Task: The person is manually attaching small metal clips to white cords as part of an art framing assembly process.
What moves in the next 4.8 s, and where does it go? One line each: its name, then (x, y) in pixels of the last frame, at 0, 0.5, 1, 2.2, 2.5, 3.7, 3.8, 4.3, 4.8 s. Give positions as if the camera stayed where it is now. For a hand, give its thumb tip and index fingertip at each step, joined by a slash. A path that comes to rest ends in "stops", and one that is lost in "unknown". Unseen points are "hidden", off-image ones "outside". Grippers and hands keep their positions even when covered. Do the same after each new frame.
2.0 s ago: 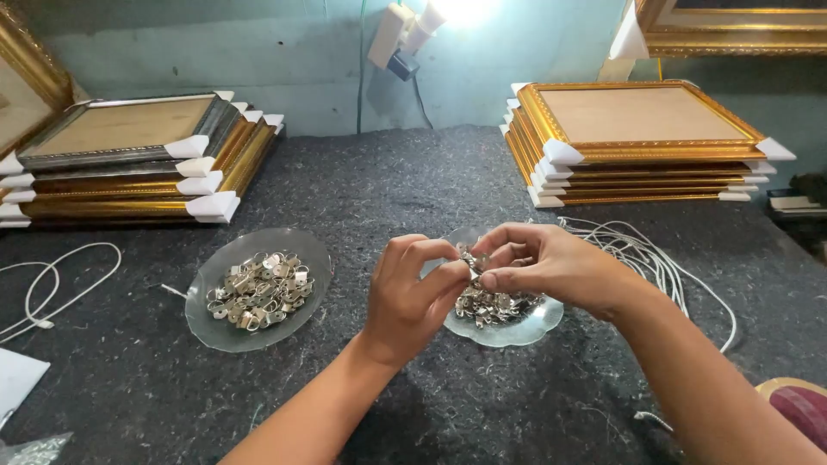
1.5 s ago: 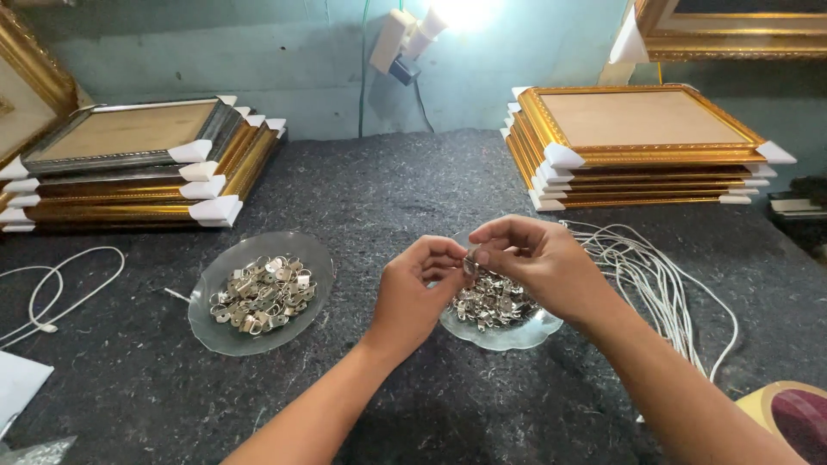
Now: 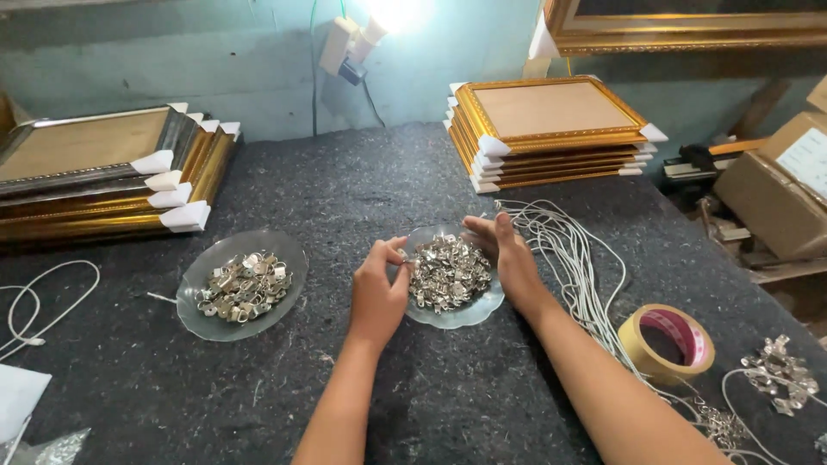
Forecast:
small metal hanger clip: (410, 261) (396, 252) (416, 231) (444, 208) (436, 201) (439, 206) (441, 207) (439, 222) (439, 206)
left hand: (410, 265)/(400, 267) (402, 256)/(389, 260) (416, 238)/(413, 235) (442, 209)/(440, 208) (428, 206)/(430, 210) (434, 213)/(435, 191) (437, 211)/(438, 193) (432, 216)/(427, 226) (438, 213)/(425, 193)
right hand: (507, 213)/(463, 220) (531, 196)/(477, 211) (524, 178)/(489, 183) (449, 201)/(448, 212) (451, 192)/(439, 198) (446, 220)/(441, 201) (445, 222)/(446, 205) (442, 231)/(452, 223) (446, 214)/(452, 206)

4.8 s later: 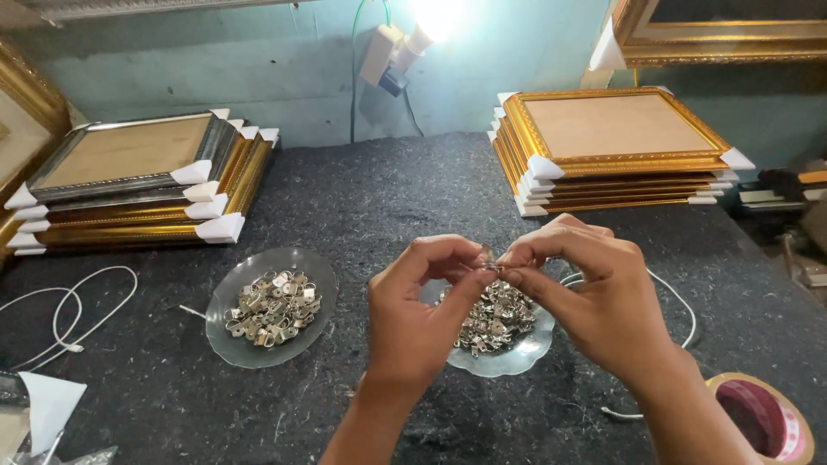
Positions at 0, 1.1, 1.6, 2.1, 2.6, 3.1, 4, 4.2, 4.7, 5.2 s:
small metal hanger clip: (495, 267) (490, 259) (491, 255) (481, 250) (484, 262) (478, 251) (472, 260) (470, 256) (228, 240) hidden
left hand: (494, 275)/(480, 252) (483, 268)/(491, 272) (486, 268)/(488, 278) (473, 260)/(479, 267) (474, 269)/(474, 285) (467, 257)/(471, 264) (459, 257)/(461, 267) (459, 256)/(460, 261) (216, 244)/(219, 247) (182, 231)/(196, 224)
right hand: (502, 276)/(510, 267) (503, 254)/(484, 249) (508, 245)/(502, 251) (489, 258)/(490, 246) (491, 266)/(495, 263) (493, 253)/(483, 249) (493, 241)/(470, 260) (535, 223)/(502, 223) (574, 203)/(531, 215) (565, 206)/(526, 222)

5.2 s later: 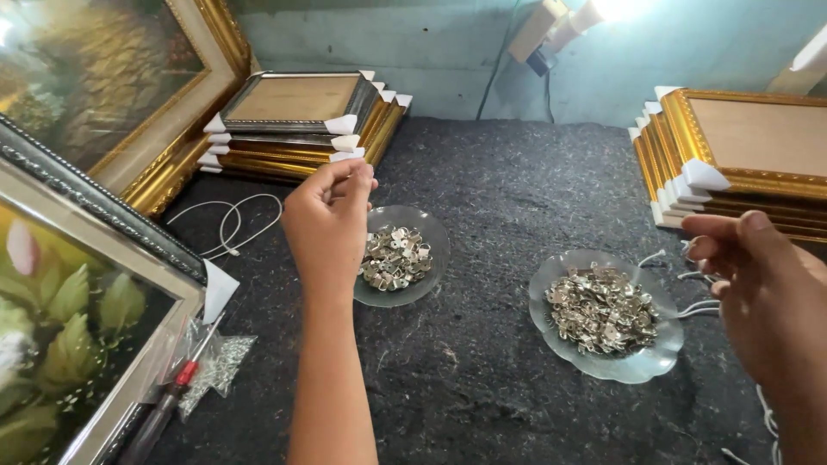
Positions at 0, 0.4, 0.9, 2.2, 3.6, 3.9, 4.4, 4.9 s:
small metal hanger clip: hidden hidden hidden hidden hidden (623, 302) (588, 246) (590, 264)
left hand: (363, 170)/(372, 166) (601, 276)/(604, 259) (559, 305)/(558, 300) (317, 180)/(320, 182) (578, 276)/(574, 263) (599, 286)/(607, 275) (581, 252)/(592, 247) (586, 274)/(590, 266)
right hand: (756, 216)/(691, 227) (612, 283)/(602, 273) (632, 289)/(623, 280) (688, 230)/(650, 241) (618, 338)/(624, 333) (636, 313)/(641, 316) (628, 319)/(622, 327) (640, 292)/(634, 285)

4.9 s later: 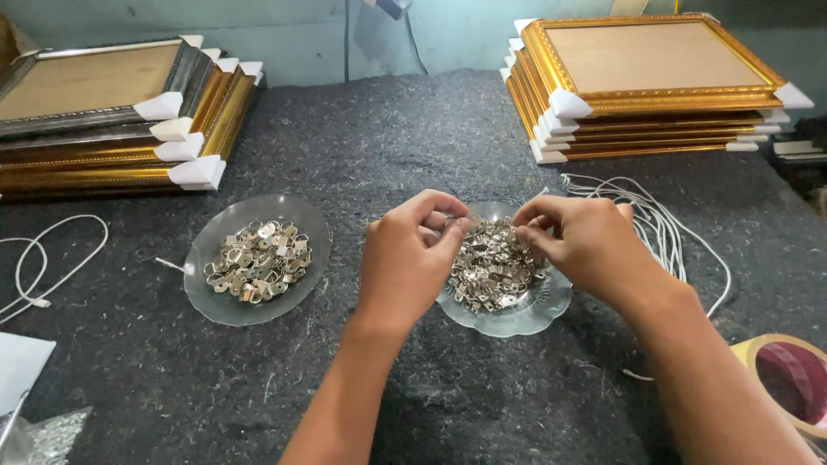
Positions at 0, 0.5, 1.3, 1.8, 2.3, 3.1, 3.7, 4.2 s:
small metal hanger clip: (463, 218) (466, 222) (492, 206) (487, 211) (491, 195) (495, 196) (498, 193) (502, 193)
small metal wire ring: hidden hidden hidden (507, 229) (511, 193) stops
left hand: (461, 230)/(464, 220) (464, 237)/(468, 224) (478, 224)/(485, 201) (476, 216)/(482, 202) (470, 197)/(481, 180) (486, 199)/(484, 179) (494, 198)/(479, 180) (505, 197)/(484, 175)
right hand: (523, 236)/(516, 230) (519, 286)/(526, 285) (530, 282)/(535, 279) (515, 225)/(519, 223) (520, 202)/(516, 163) (515, 200)/(510, 182) (499, 210)/(507, 186) (502, 225)/(499, 171)

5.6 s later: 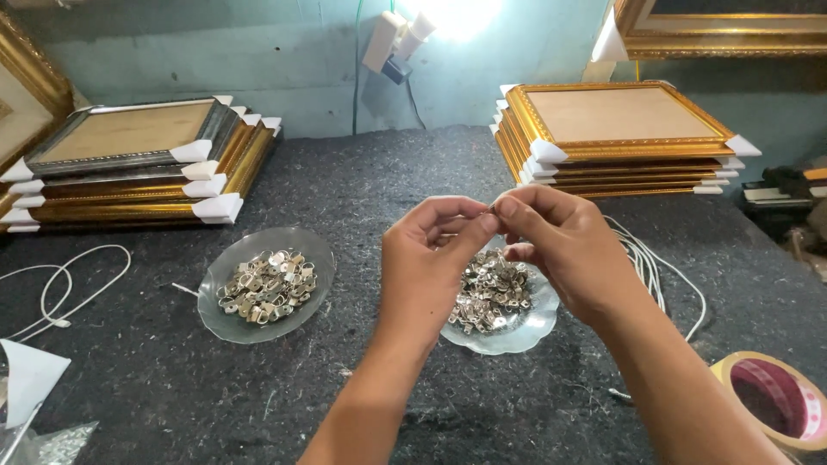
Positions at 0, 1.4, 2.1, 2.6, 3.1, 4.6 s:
small metal hanger clip: (492, 209) (476, 220) (474, 228) (473, 211) (489, 217) hidden
left hand: (501, 215)/(486, 206) (468, 220)/(468, 229) (470, 235)/(454, 262) (466, 221)/(458, 254) (480, 232)/(481, 239) (402, 214)/(403, 211)
right hand: (498, 201)/(491, 215) (482, 229)/(485, 225) (481, 233)/(480, 229) (538, 179)/(498, 192) (493, 196)/(490, 228) (508, 210)/(520, 231)

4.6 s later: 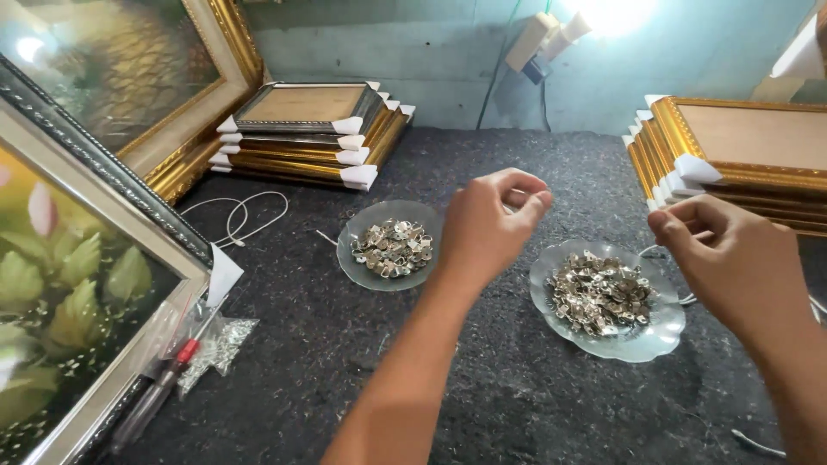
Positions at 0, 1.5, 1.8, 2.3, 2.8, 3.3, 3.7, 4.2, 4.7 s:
small metal hanger clip: hidden hidden hidden hidden (593, 253) (572, 234) (580, 238) (580, 241) (587, 231)
left hand: (548, 196)/(546, 195) (343, 135)/(358, 143) (454, 42)/outside (538, 229)/(529, 200) (595, 267)/(587, 235) (568, 243)/(565, 233) (571, 249)/(571, 236) (573, 253)/(574, 235) (581, 239)/(584, 224)

